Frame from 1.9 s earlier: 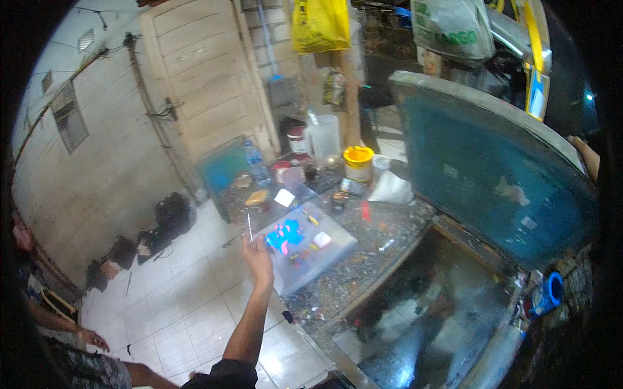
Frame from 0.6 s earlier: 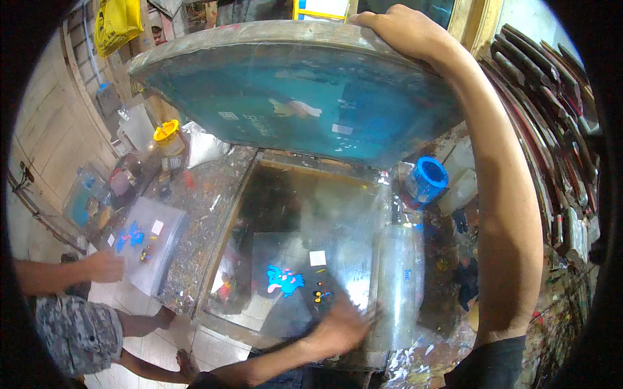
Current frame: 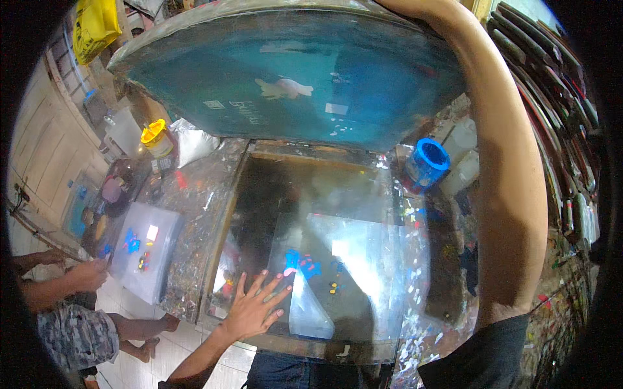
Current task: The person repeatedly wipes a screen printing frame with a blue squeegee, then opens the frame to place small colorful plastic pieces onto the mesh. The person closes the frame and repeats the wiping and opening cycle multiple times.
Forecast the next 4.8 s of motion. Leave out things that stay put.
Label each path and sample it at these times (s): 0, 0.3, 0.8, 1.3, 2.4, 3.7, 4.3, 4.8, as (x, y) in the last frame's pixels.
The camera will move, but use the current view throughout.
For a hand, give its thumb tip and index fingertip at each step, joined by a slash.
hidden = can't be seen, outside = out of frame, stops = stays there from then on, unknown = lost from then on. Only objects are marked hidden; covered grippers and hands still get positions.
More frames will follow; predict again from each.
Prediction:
screen printing frame with teal mesh: (292, 80) (292, 80) (299, 79) (287, 91) (282, 233) (278, 235) (296, 107) (291, 80)
small squeegee with blue ink: hidden hidden hidden hidden (340, 286) (344, 302) hidden hidden
clear plastic sheet with blue cartoon print: (323, 267) (326, 267) (327, 266) (330, 267) hidden hidden (332, 265) (271, 255)
left hand: (281, 318)/(287, 292) (287, 321)/(289, 288) (288, 321)/(290, 289) (350, 323)/(343, 289) (279, 320)/(268, 304) (269, 316)/(258, 299) (344, 338)/(327, 311) (231, 285)/(219, 266)
right hand: outside outside outside (353, 5)/(376, 15) (346, 289)/(343, 280) (340, 307)/(356, 294) (373, 32)/(382, 30) (387, 3)/(409, 17)

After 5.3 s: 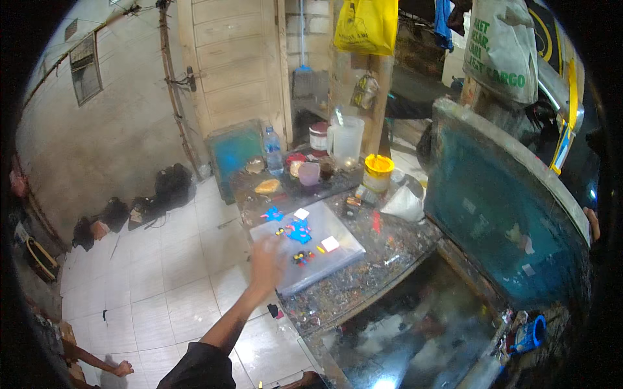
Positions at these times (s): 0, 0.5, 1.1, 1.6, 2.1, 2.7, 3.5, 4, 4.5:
screen printing frame with teal mesh: (506, 209) (505, 215) (510, 225) (511, 227) (524, 241) (527, 239) (527, 238) (522, 232) (477, 280)
clear plastic sheet with blue cartoon print: (285, 221) (304, 234) stops
clear plastic sheet with blue cartoon print: (311, 244) (311, 243) (329, 228) (360, 283) (430, 362) (426, 366) (424, 364) (423, 363) (451, 373)
left hand: (283, 258)/(279, 240) (311, 264)/(306, 263) (323, 237)/(306, 232) (367, 283)/(360, 279) outside (369, 381)/(390, 364) (365, 383)/(388, 364) (366, 387)/(389, 369) (437, 329)/(465, 295)
right hand: (588, 206)/(589, 225) (585, 207)/(585, 215) (579, 207)/(580, 218) (580, 210)/(576, 205) (585, 206)/(587, 218) (585, 202)/(580, 197) (587, 197)/(581, 197) (587, 204)/(583, 205) (538, 309)/(546, 319)

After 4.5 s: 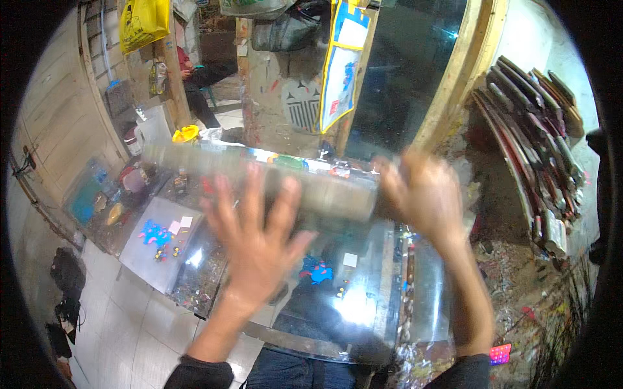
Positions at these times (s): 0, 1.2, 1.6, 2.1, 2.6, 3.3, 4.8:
screen printing frame with teal mesh: (282, 180) (292, 244) (295, 242) (304, 152) (311, 116) (319, 104) (333, 121)
small squeegee with blue ink: hidden (345, 269) (340, 299) hidden hidden hidden hidden
clear plastic sheet with blue cartoon print: (334, 272) hidden hidden (334, 271) (332, 267) (148, 230) hidden
clear plastic sheet with blue cartoon print: (173, 237) (173, 237) (173, 237) (173, 237) (173, 237) (173, 237) (325, 272)
left hand: (289, 242)/(278, 199) (272, 324)/(263, 306) (271, 318)/(262, 301) (381, 364)/(383, 338) (316, 317)/(301, 299) (218, 291)/(197, 267) (294, 322)/(297, 294)
right hand: (380, 170)/(407, 174) (357, 280)/(353, 266) (339, 303)/(347, 288) (383, 120)/(409, 136) (404, 56)/(411, 61) (409, 53)/(417, 62) (385, 53)/(380, 57)

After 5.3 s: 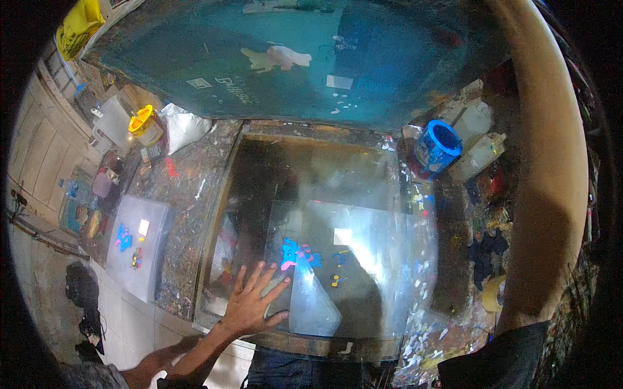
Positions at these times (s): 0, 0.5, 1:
screen printing frame with teal mesh: (290, 51) (293, 51) (273, 59)
left hand: (286, 316)/(287, 281) (284, 316)/(286, 281) (376, 341)/(375, 309)

